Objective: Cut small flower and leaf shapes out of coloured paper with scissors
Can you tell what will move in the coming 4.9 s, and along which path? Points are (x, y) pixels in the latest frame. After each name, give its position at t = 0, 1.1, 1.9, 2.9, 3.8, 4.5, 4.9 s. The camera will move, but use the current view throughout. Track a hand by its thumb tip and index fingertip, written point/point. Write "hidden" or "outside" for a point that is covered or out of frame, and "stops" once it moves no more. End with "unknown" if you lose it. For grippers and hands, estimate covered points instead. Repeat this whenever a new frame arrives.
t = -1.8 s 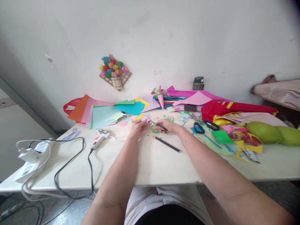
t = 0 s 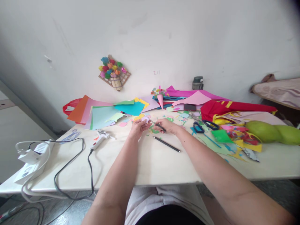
black-handled scissors: (158, 126) (158, 126) (159, 125) (159, 125) (159, 125) (159, 125) (160, 119)
small lilac paper piece: (146, 120) (146, 120) (147, 122) (147, 123) (149, 123) (150, 123) (152, 125)
left hand: (147, 120)/(147, 120) (147, 120)/(147, 121) (148, 120)/(148, 122) (149, 121)/(147, 124) (149, 121)/(147, 124) (150, 121)/(148, 123) (153, 124)/(151, 124)
right hand: (154, 129)/(156, 129) (154, 129)/(155, 129) (154, 129)/(156, 129) (154, 130)/(156, 130) (156, 128)/(157, 129) (156, 127)/(157, 127) (156, 124)/(157, 119)

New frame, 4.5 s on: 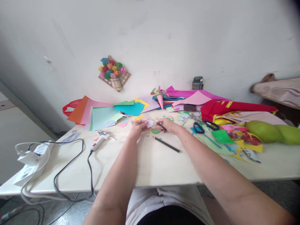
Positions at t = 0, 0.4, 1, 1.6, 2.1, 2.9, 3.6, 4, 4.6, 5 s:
black-handled scissors: (159, 125) (160, 119) (160, 119) (159, 121) (159, 125) stops
right hand: (156, 127)/(157, 127) (156, 124)/(157, 119) (156, 122)/(156, 117) (155, 125)/(156, 122) (155, 128)/(159, 129) stops

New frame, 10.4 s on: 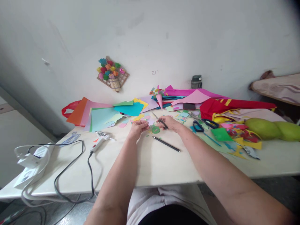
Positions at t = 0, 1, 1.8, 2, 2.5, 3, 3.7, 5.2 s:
right hand: (155, 126)/(157, 123) (156, 123)/(155, 117) (156, 123)/(155, 118) (155, 123)/(156, 116) (153, 126)/(156, 124) (153, 128)/(158, 130) stops

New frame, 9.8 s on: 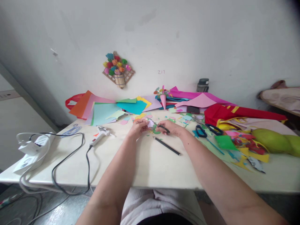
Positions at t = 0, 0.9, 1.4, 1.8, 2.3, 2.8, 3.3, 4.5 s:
black-handled scissors: (160, 126) (160, 126) (160, 126) (162, 123) (161, 120) (162, 120) (161, 119) (159, 125)
right hand: (157, 131)/(158, 131) (157, 131)/(158, 131) (156, 130)/(159, 130) (156, 128)/(159, 125) (157, 126)/(158, 120) (158, 123)/(159, 118) (156, 125)/(158, 120) (153, 128)/(158, 130)

